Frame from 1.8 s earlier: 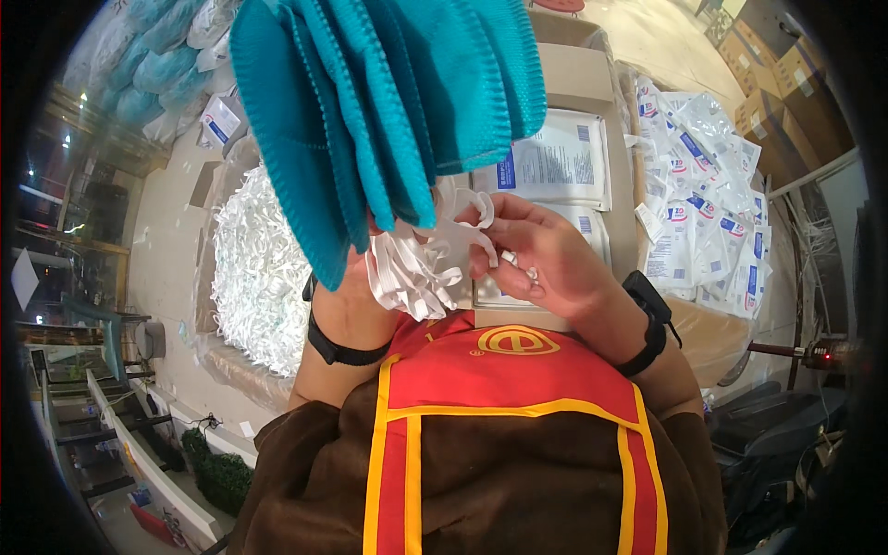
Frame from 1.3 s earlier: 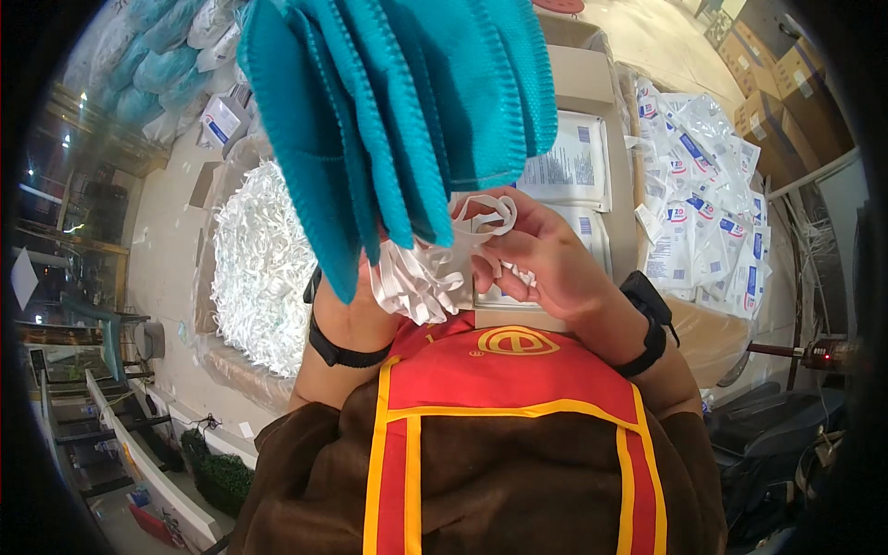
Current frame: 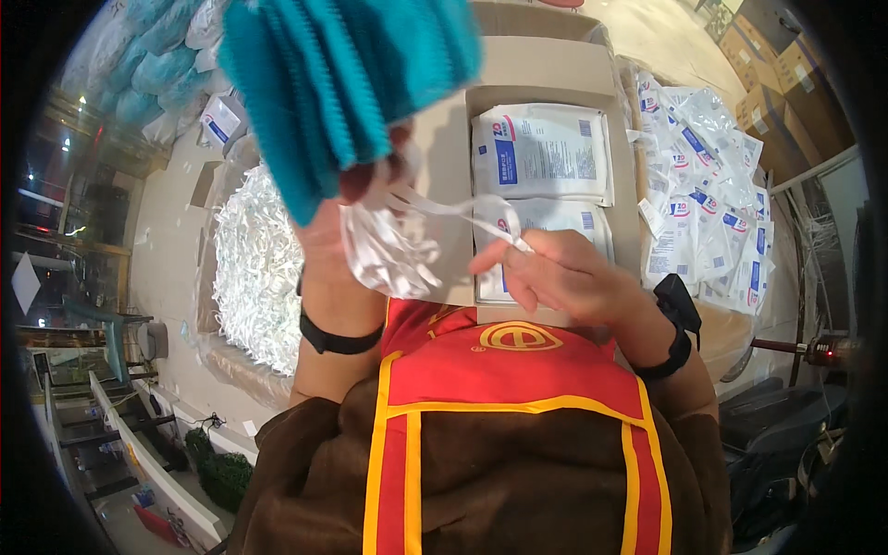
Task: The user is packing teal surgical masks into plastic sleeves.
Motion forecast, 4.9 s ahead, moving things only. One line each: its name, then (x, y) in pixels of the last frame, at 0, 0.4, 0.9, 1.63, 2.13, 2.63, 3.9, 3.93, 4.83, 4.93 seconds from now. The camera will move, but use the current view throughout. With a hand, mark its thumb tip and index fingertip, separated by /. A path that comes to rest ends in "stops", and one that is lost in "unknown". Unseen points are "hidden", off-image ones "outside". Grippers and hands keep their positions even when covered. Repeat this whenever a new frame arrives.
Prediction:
stack of teal masks: (340, 83) (336, 90) (342, 103) (398, 128) (498, 304) (281, 158) (360, 59) (358, 59) (496, 327) (501, 319)
bunch of white elastic straps: (393, 243) (404, 245) (421, 259) (505, 233) (540, 246) hidden (415, 222) (416, 222) (590, 286) (595, 274)
left hand: (278, 108)/(334, 80) (303, 109)/(372, 78) (336, 112)/(396, 83) (281, 135)/(341, 105) (440, 311)/(467, 229) (263, 177)/(257, 146) (314, 83)/(368, 74) (315, 82)/(370, 73) (442, 372)/(498, 262) (441, 373)/(489, 263)
right hand: (503, 269)/(475, 277) (502, 279)/(483, 226) (458, 260)/(431, 237) (545, 250)/(542, 277) (597, 274)/(608, 275) (733, 238)/(731, 264) (451, 226)/(445, 270) (449, 229)/(446, 270) (608, 303)/(618, 290) (623, 287)/(632, 270)

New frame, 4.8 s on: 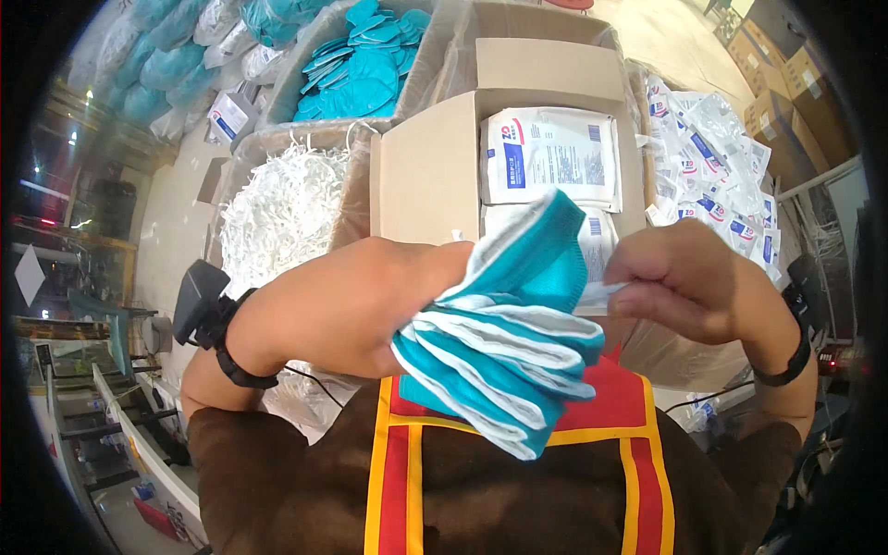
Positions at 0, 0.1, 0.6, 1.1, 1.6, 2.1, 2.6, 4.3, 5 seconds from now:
stack of teal masks: (502, 333) (507, 325) (413, 344) (245, 115) (307, 72) (323, 68) (314, 65) (316, 67) (333, 73)
bunch of white elastic straps: (597, 296) (601, 283) (580, 312) (356, 212) (419, 208) (417, 225) (418, 217) (422, 191) (418, 214)
handful of small white strap clips: hidden hidden hidden (650, 245) (497, 237) (482, 252) (494, 295) (487, 263) hidden
left hand: (447, 377)/(506, 269) (446, 377)/(497, 270) (372, 353)/(381, 288) (238, 163)/(265, 133) (280, 97)/(347, 58) (293, 87)/(359, 58) (306, 77)/(345, 60) (298, 83)/(339, 68) (312, 77)/(333, 71)
right hand: (614, 312)/(624, 300) (629, 298)/(639, 280) (686, 342)/(691, 324) (651, 207)/(639, 233) (479, 169)/(448, 215) (452, 265)/(428, 266) (453, 266)/(433, 301) (458, 232)/(440, 241) (444, 267)/(421, 250)

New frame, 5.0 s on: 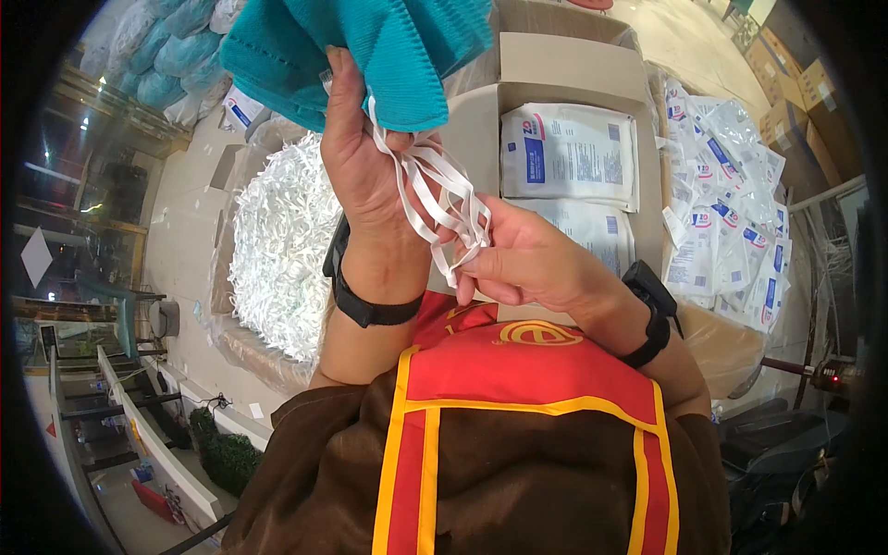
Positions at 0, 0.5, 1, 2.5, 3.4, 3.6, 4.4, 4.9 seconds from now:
stack of teal masks: (361, 55) (390, 65) (387, 68) (488, 346) (376, 152) (411, 161) (550, 228) (587, 218)
bunch of white elastic straps: (441, 201) (445, 219) (446, 217) (490, 275) hidden hidden hidden hidden
handful of small white strap clips: hidden hidden hidden hidden (701, 388) (663, 417) hidden hidden
left hand: (339, 58)/(360, 54) (333, 62)/(371, 31) (353, 56)/(354, 38) (433, 332)/(456, 280) (371, 176)/(360, 144) (405, 181)/(395, 148) (525, 240)/(526, 198) (562, 226)/(555, 146)
right hand: (464, 256)/(441, 238) (463, 284)/(439, 269) (451, 273)/(436, 267) (626, 345)/(640, 339) (716, 368)/(707, 372) (683, 407)/(674, 404) (668, 320)/(694, 247) (611, 261)/(626, 177)

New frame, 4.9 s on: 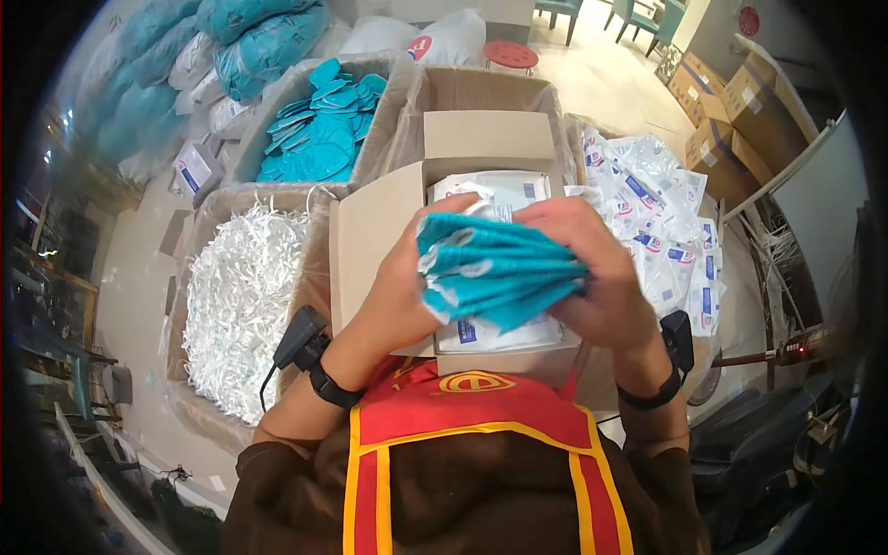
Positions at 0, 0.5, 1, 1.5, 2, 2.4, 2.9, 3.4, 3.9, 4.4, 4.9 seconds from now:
stack of teal masks: (497, 271) (539, 197) (514, 228) (463, 239) (466, 287) (390, 349) (433, 185) (461, 274) (363, 295) (423, 181) (432, 171)
bunch of white elastic straps: hidden (482, 273) (471, 324) (463, 302) (474, 344) (514, 414) (461, 275) (484, 286) (591, 361) (526, 243) (475, 280)
left hand: (480, 281)/(467, 215) (426, 262)/(438, 192) (457, 254)/(483, 224) (426, 273)/(427, 244) (432, 340)/(438, 311) (331, 394)/(330, 376) (406, 249)/(411, 234) (461, 322)/(462, 284) (329, 374)/(318, 356) (396, 246)/(400, 237) (403, 233)/(415, 209)
right hand: (522, 303)/(521, 232) (563, 182)/(544, 150) (534, 207)/(498, 205) (495, 293)/(479, 299) (502, 318)/(522, 305) (626, 395)/(638, 384) (475, 265)/(453, 256) (514, 295)/(519, 286) (609, 395)/(629, 380) (531, 241)/(523, 227) (466, 281)/(441, 279)

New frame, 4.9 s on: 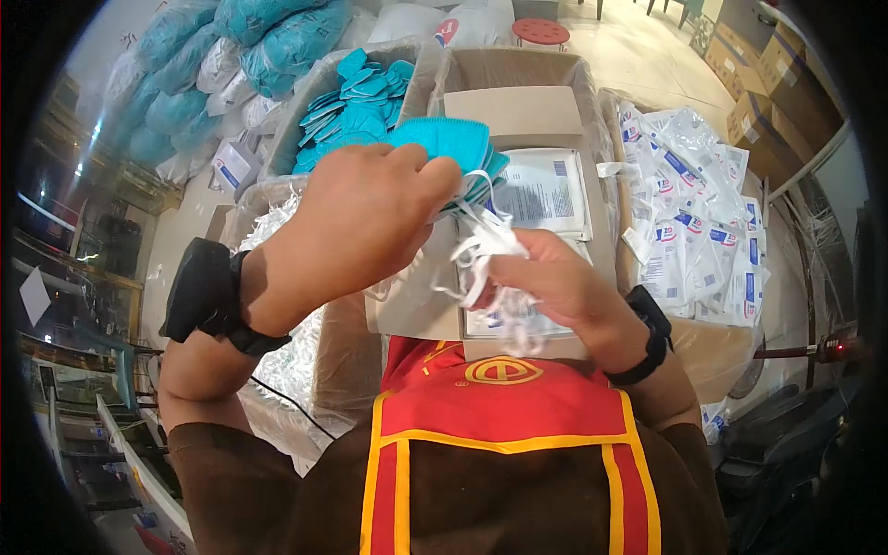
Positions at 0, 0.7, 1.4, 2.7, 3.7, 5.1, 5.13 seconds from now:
stack of teal masks: (444, 153) (465, 227) (390, 191) (455, 188) (469, 285) (451, 283) (452, 288)
bunch of white elastic straps: (495, 264) (522, 242) (641, 252) (516, 292) (527, 266) (556, 279) (559, 294)
left hand: (420, 217)/(428, 192) (460, 295)/(472, 263) (364, 218)/(346, 205) (436, 224)/(452, 214) (454, 299)/(469, 275) (440, 319)/(423, 290) (454, 325)/(434, 295)
right hand: (485, 264)/(462, 262) (522, 285)/(548, 274) (630, 257)/(619, 255) (520, 303)/(503, 299) (525, 285)/(539, 275) (552, 366)/(528, 307) (556, 379)/(526, 315)

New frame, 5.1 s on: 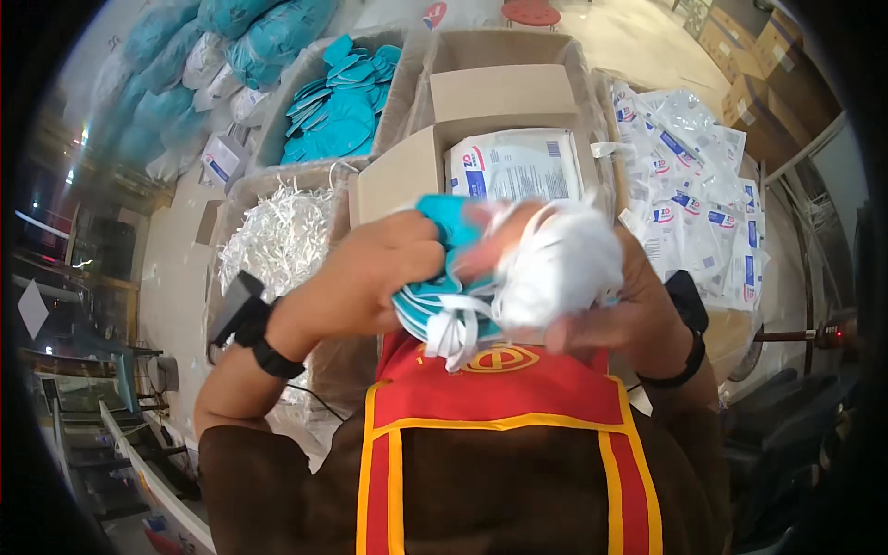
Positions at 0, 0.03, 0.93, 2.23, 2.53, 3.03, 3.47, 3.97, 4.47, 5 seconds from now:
stack of teal masks: (444, 271) (445, 276) (301, 248) (446, 311) (401, 366) (386, 174) (425, 130) (413, 250) (306, 249) (315, 101)
bunch of white elastic straps: (555, 266) (559, 283) (710, 212) (519, 414) (606, 456) (559, 223) (472, 273) (521, 267) (648, 282) (635, 271)
left hand: (433, 308)/(415, 278) (448, 315)/(426, 284) (304, 292)/(282, 293) (429, 361)/(447, 347) (358, 412)/(362, 394) (376, 216)/(379, 210) (420, 178)/(428, 168) (455, 315)/(456, 284) (311, 311)/(309, 283) (307, 103)/(296, 106)
right hand: (551, 360)/(526, 296) (556, 374)/(523, 305) (708, 181)/(698, 181) (520, 476)/(489, 437) (614, 512)/(608, 486) (565, 202)/(533, 200) (470, 287)/(441, 253) (507, 309)/(523, 270) (643, 322)/(646, 299) (620, 296)/(613, 278)

